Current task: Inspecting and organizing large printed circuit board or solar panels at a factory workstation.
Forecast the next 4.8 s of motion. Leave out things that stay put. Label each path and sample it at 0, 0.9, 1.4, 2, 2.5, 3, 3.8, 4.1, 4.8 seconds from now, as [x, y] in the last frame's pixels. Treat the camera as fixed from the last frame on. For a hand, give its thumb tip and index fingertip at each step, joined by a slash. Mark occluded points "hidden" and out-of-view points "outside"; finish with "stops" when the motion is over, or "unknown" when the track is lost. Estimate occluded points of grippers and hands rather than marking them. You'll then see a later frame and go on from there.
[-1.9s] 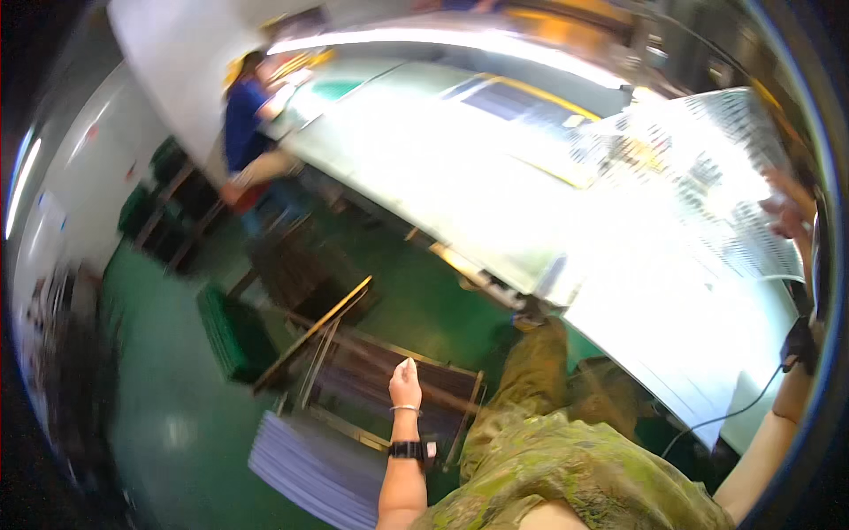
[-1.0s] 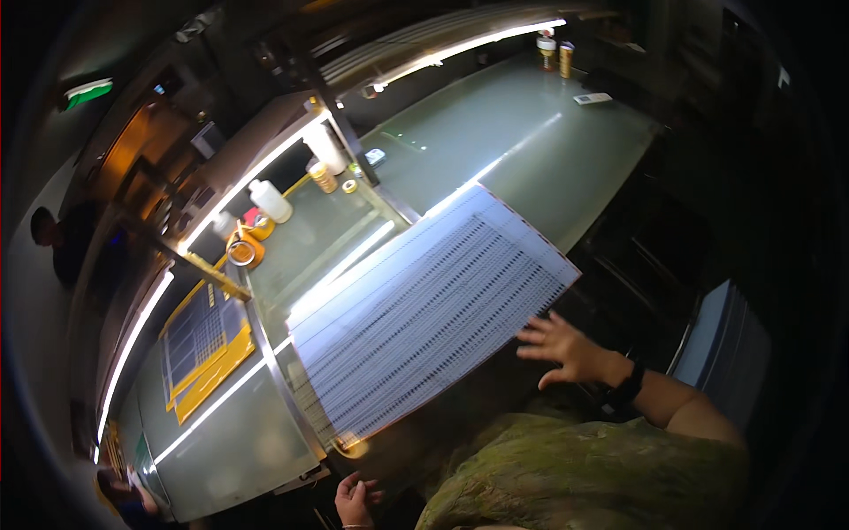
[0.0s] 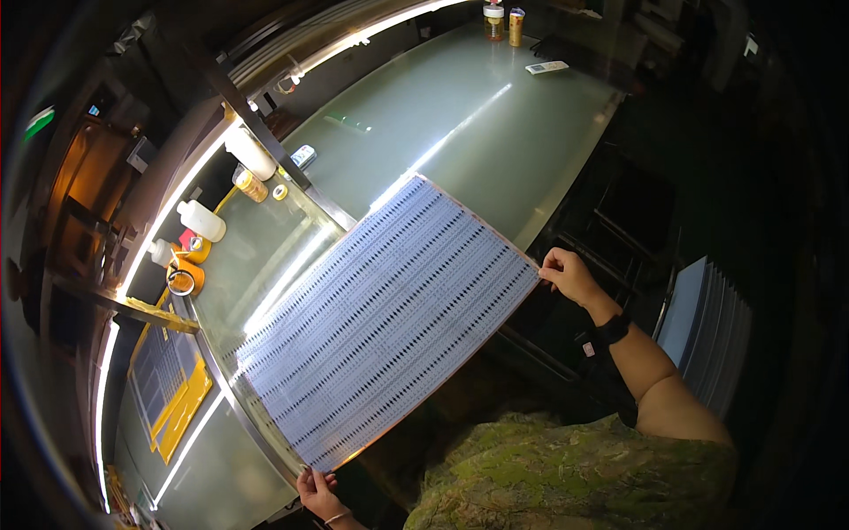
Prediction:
long clear film with dashed stripes: [391, 325] [368, 330] [368, 332] [386, 331] [377, 333] [377, 333] [280, 297] [73, 220] [82, 341]
long blue panel: [391, 327] [391, 327] [391, 327] [391, 327] [391, 327] [391, 327] [284, 296] [76, 221] [83, 346]
left hand: [314, 472]/[307, 468] [323, 465]/[319, 467] [330, 466]/[323, 468] [328, 473]/[319, 476] [281, 367]/[255, 361] [269, 359]/[241, 363] [272, 478]/[277, 456] [183, 442]/[188, 417] [278, 464]/[261, 467]
right hand: [540, 272]/[547, 272] [555, 259]/[561, 262] [553, 258]/[560, 259] [434, 204]/[429, 183] [429, 198]/[424, 176] [513, 270]/[501, 233] [580, 212]/[558, 205] [279, 231]/[258, 210] [104, 364]/[80, 332]

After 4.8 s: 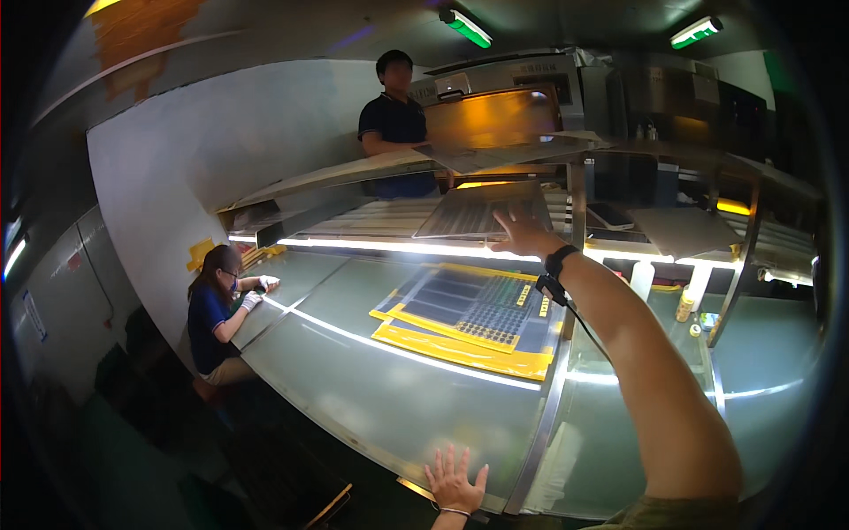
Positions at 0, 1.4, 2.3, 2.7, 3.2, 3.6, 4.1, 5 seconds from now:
square pale blue panel: hidden [677, 436] [756, 451] [759, 444] stops
clear film with fine gray pattern: hidden [682, 436] [759, 451] stops
square pale blue panel: hidden hidden hidden hidden hidden hidden [691, 460] [722, 376]
left hand: [485, 469]/[467, 452] [599, 478]/[598, 462] [719, 492]/[729, 468] [713, 486]/[736, 458] unknown
right hand: [492, 250]/[499, 207] [698, 521]/[695, 506] unknown

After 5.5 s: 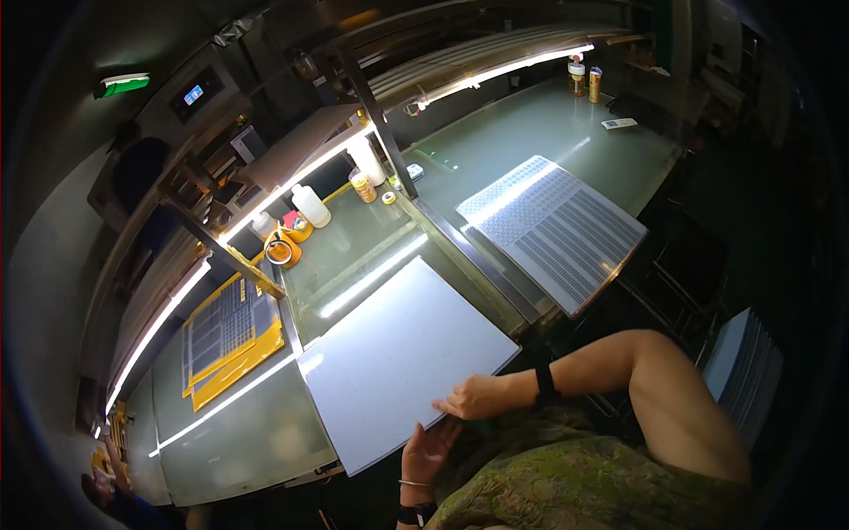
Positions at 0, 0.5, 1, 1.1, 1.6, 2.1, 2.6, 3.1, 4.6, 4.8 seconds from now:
square pale blue panel: [553, 231] [553, 231] [553, 231] [553, 231] [555, 235] [558, 224] [548, 213] [551, 226] stops
clear film with fine gray pattern: [553, 228] [553, 228] [557, 205] [557, 202] [556, 201] [565, 137] [539, 71] [564, 215] [420, 339] [418, 338]
square pale blue panel: [401, 360] [417, 341] stops
left hand: [416, 422]/[437, 407] [411, 409]/[433, 404] [457, 378]/[458, 376] [500, 317]/[499, 310] [557, 280]/[533, 246] [565, 274]/[536, 243] [565, 270]/[532, 243] [452, 252]/[479, 248] [299, 348]/[302, 344] [299, 348]/[303, 345]
right hand: [459, 408]/[440, 401] [566, 324]/[567, 302] [598, 232]/[597, 238] [596, 229]/[595, 237] [608, 225]/[609, 233] [632, 62]/[628, 70] [613, 5]/[606, 9] [668, 219]/[668, 215] [529, 357]/[537, 359] [528, 358]/[537, 358]

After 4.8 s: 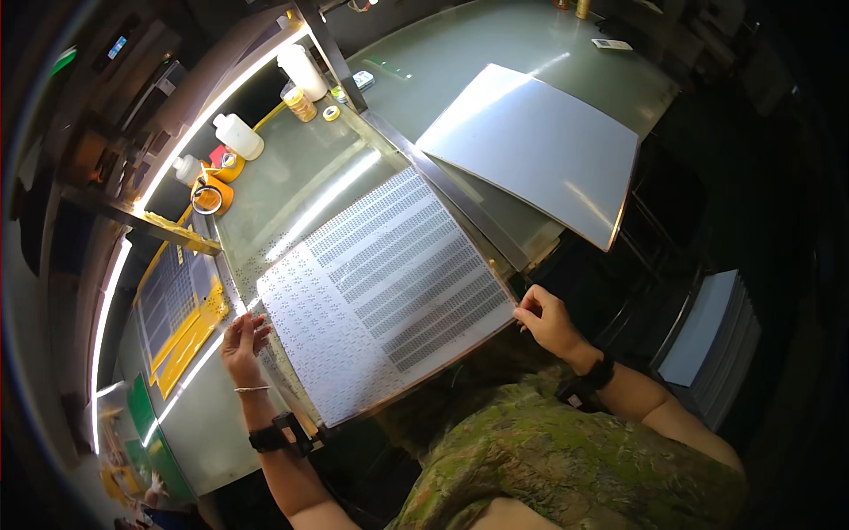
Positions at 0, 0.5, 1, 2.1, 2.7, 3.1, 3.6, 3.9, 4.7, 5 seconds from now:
square pale blue panel: [385, 294] [385, 294] [385, 294] [385, 294] [385, 294] [385, 294] [384, 312] [386, 318] [397, 323] [406, 322]
left hand: [245, 321]/[248, 314] [252, 313]/[257, 308] [285, 310]/[288, 313] [288, 293]/[272, 285] [289, 297]/[271, 288] [299, 330]/[273, 321] [349, 417]/[364, 425] [331, 426]/[343, 435] [382, 437]/[395, 436] [379, 448]/[387, 452]
right hand: [516, 310]/[527, 311] [517, 307]/[527, 308] [542, 299]/[550, 299] [536, 307]/[542, 292] [431, 197]/[424, 169] [469, 227]/[453, 199] [545, 295]/[522, 279] [519, 271]/[496, 271] [460, 164]/[466, 167] [553, 305]/[556, 311]

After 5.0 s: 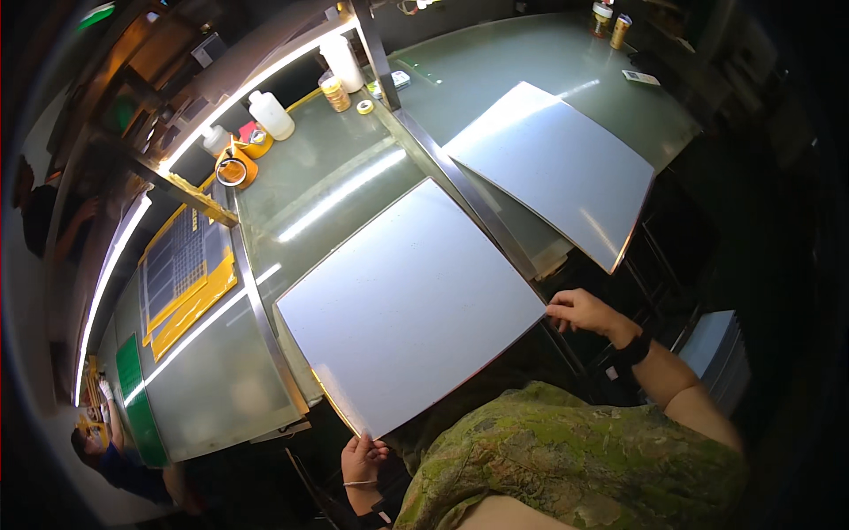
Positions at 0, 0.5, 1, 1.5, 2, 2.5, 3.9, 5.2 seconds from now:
square pale blue panel: [560, 166] [560, 166] [560, 165] [616, 83] [558, 197] [554, 196] [541, 165] [541, 165]
square pale blue panel: [409, 307] [397, 299] stops
clear film with black rings and bars: hidden hidden hidden hidden [550, 194] [552, 187] [559, 242] [400, 287]
left hand: [363, 433]/[371, 438] [336, 423]/[345, 429] [325, 405]/[341, 409] [363, 270]/[441, 240] [497, 226]/[537, 219] [508, 217]/[527, 224] [416, 233]/[449, 236] unknown
right hand: [550, 311]/[552, 317] [533, 311]/[536, 320] [641, 199]/[632, 203] [694, 190]/[690, 186] [557, 325]/[558, 290] [594, 241]/[591, 252] [704, 236]/[703, 222] [533, 311]/[542, 312]

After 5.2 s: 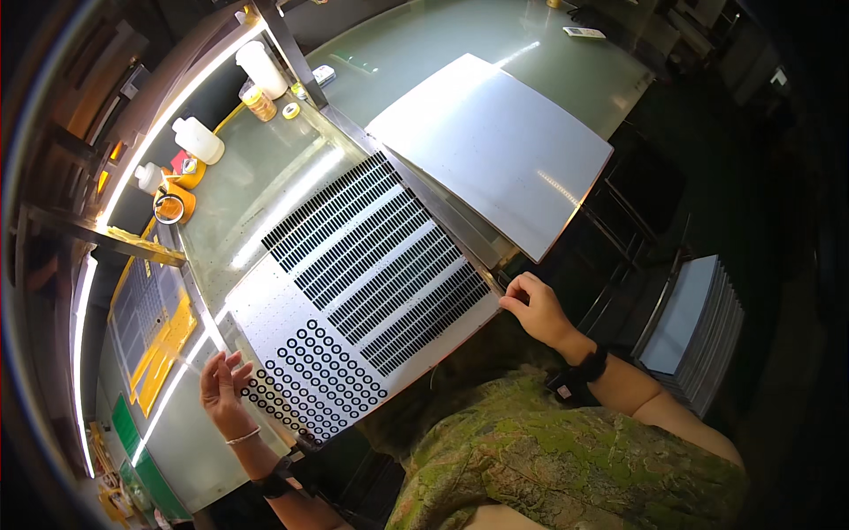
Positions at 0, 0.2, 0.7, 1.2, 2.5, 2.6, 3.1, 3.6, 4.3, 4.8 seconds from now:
square pale blue panel: [361, 298] [361, 298] [361, 298] [361, 298] [361, 298] [361, 298] [361, 298] [368, 310] [381, 326] [277, 278]
clear film with black rings and bars: [361, 294] [362, 295] [355, 298] [367, 296] [368, 301] [368, 301] [368, 301] [373, 298] [386, 314] [290, 256]
right hand: [505, 299]/[515, 297] [504, 302]/[512, 302] [506, 292]/[515, 292] [517, 290]/[525, 290] [392, 197]/[382, 164] [393, 197]/[383, 164] [523, 312]/[519, 284] [503, 273]/[506, 282] [520, 304]/[513, 302] [481, 246]/[451, 210]

